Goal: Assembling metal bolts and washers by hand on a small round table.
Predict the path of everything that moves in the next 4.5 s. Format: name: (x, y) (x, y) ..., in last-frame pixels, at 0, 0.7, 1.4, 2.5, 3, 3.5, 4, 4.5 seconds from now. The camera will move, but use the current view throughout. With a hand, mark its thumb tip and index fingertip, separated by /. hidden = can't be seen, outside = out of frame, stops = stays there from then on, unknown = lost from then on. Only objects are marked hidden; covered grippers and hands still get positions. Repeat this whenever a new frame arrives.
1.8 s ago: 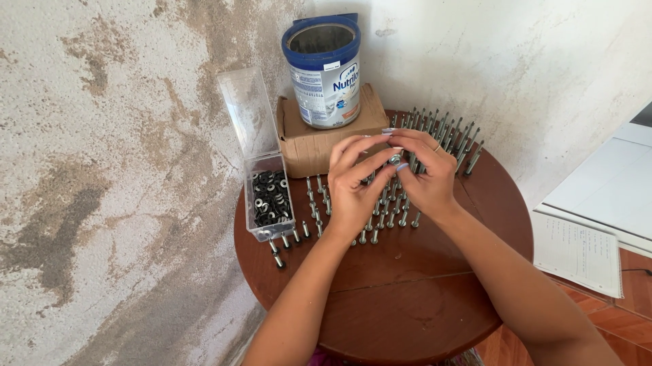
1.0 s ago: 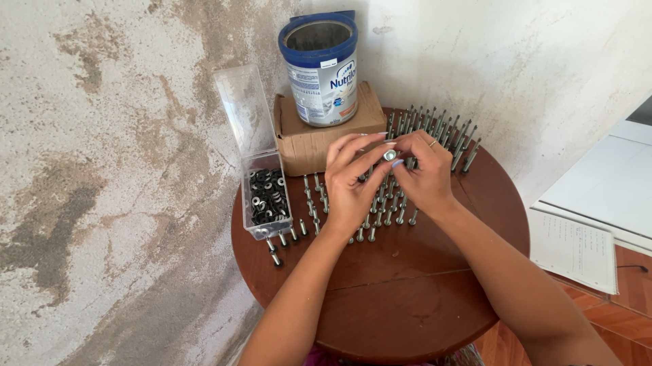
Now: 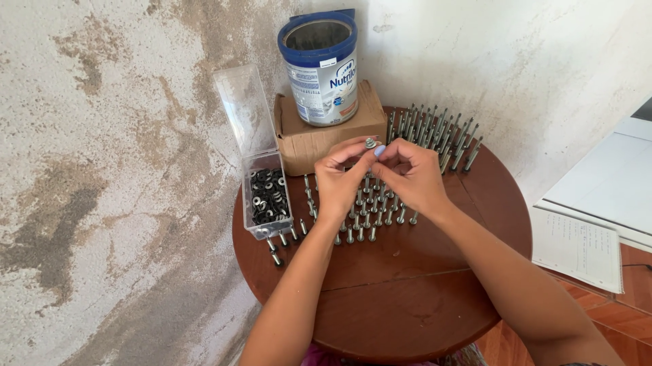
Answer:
long metal bolt with washer: (371, 145) (368, 143) (370, 145) (368, 143) (379, 151) (396, 163) (364, 134) (317, 25)
left hand: (382, 152)/(376, 144) (374, 147)/(371, 141) (382, 151)/(377, 142) (376, 146)/(375, 141) (386, 154)/(383, 143) (392, 162)/(399, 149) (365, 138)/(362, 139) (376, 153)/(380, 148)
right hand: (367, 165)/(379, 162) (369, 164)/(367, 159) (368, 165)/(370, 163) (368, 162)/(361, 161) (375, 157)/(378, 158) (390, 146)/(384, 148) (382, 133)/(376, 124) (313, 10)/(316, 14)

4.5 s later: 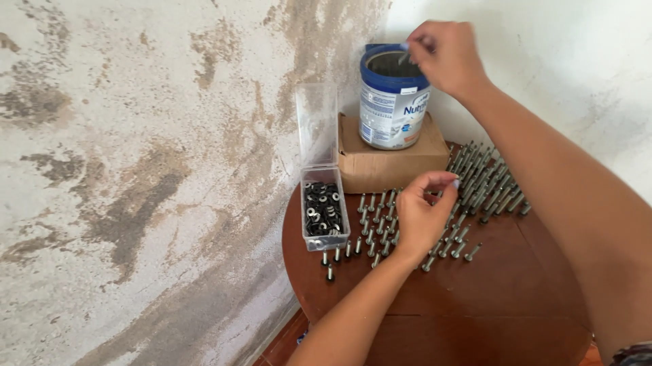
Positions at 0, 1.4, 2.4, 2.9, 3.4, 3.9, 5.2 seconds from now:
long metal bolt with washer: hidden (492, 208) (500, 176) (456, 169) (443, 173) (455, 181) (468, 189)
left hand: (453, 184)/(457, 179) (450, 186)/(453, 179) (453, 186)/(461, 180) (457, 175)/(462, 175) (454, 175)/(453, 167) (463, 188)/(463, 169) (480, 194)/(482, 178)
right hand: (407, 41)/(407, 46) (499, 202)/(496, 198) (512, 168)/(501, 162) (462, 169)/(459, 160) (450, 181)/(454, 167) (450, 187)/(446, 183) (461, 181)/(467, 191)

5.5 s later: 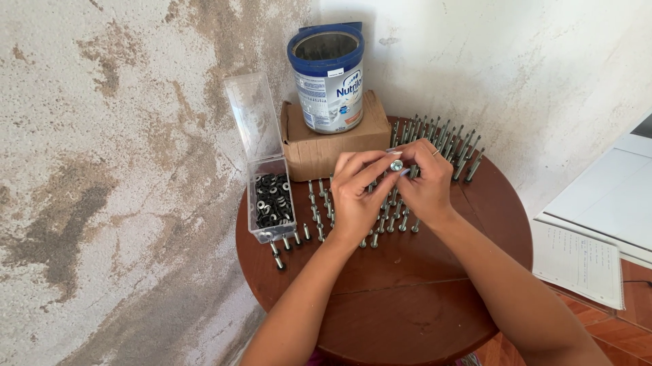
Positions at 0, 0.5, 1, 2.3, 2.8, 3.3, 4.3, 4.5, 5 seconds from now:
long metal bolt with washer: (396, 165) (392, 161) (394, 164) (393, 163) (394, 163) (378, 153) (381, 152) (380, 151) (374, 150)
left hand: (401, 169)/(398, 153) (393, 167)/(392, 149) (397, 167)/(397, 153) (396, 167)/(395, 153) (398, 167)/(396, 153) (383, 159)/(370, 134) (380, 154)/(378, 148) (383, 159)/(377, 150) (379, 155)/(374, 148)
right hand: (390, 157)/(399, 164) (391, 158)/(385, 156) (396, 154)/(391, 156) (395, 158)/(383, 151) (396, 155)/(390, 157) (376, 162)/(381, 160) (370, 173)/(382, 169) (371, 170)/(381, 169) (369, 168)/(370, 166)

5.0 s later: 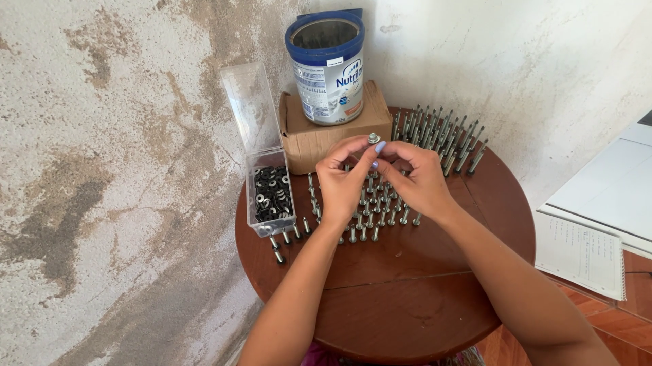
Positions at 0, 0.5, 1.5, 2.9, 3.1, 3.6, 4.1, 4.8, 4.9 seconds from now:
long metal bolt with washer: (375, 142) (375, 143) (376, 146) (402, 160) (401, 159) (395, 156) (367, 143) (373, 58) (351, 33)
left hand: (380, 147)/(375, 140) (381, 149)/(376, 141) (380, 151)/(378, 143) (400, 163)/(404, 151) (400, 160)/(404, 150) (398, 156)/(398, 144) (366, 141)/(362, 131) (380, 155)/(382, 141) (380, 156)/(382, 142)
right hand: (369, 160)/(371, 159) (374, 161)/(373, 161) (369, 163)/(377, 161) (399, 145)/(396, 146) (399, 147)/(398, 150) (390, 149)/(393, 150) (379, 150)/(376, 143) (398, 56)/(391, 45) (375, 26)/(371, 19)

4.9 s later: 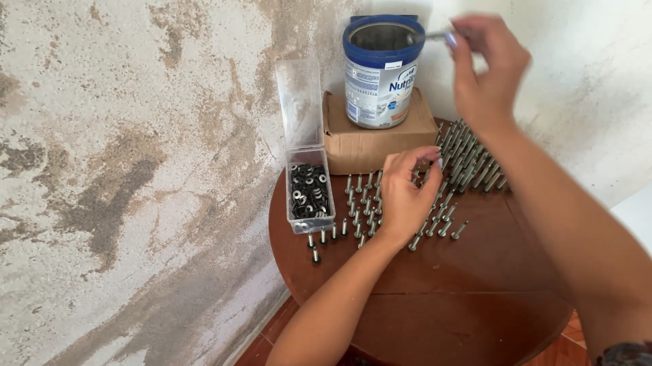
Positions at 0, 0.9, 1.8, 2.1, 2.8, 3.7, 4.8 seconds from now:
long metal bolt with washer: hidden hidden (459, 177) (458, 179) (479, 156) (432, 147) (423, 158)
right hand: (456, 32)/(452, 25) (432, 35)/(403, 37) (469, 164)/(466, 159) (468, 173)/(461, 169) (492, 149)/(490, 143) (432, 164)/(437, 161) (425, 179)/(419, 171)

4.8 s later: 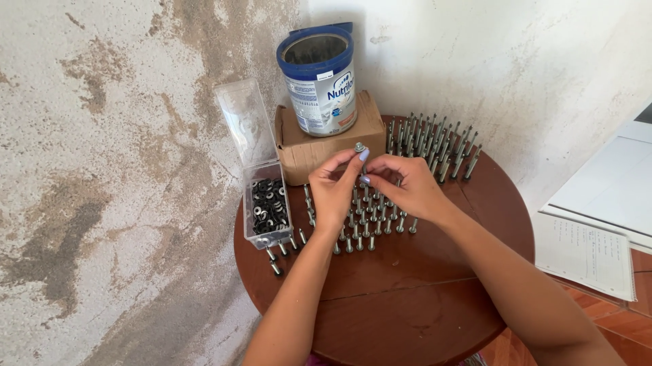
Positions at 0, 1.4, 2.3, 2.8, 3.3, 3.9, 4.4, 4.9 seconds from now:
long metal bolt with washer: (362, 160) (367, 159) (381, 167) (384, 169) (376, 164) (369, 158) (356, 158) (373, 107)
left hand: (365, 155)/(364, 150) (371, 160)/(368, 155) (384, 168)/(385, 156) (386, 168)/(389, 158) (383, 166)/(380, 157) (376, 161)/(372, 154) (357, 153)/(356, 150) (376, 158)/(369, 152)
right hand: (367, 179)/(361, 173) (365, 173)/(363, 167) (382, 164)/(372, 157) (383, 163)/(381, 165) (373, 167)/(377, 170) (362, 179)/(375, 178) (362, 175)/(366, 169) (383, 115)/(386, 110)

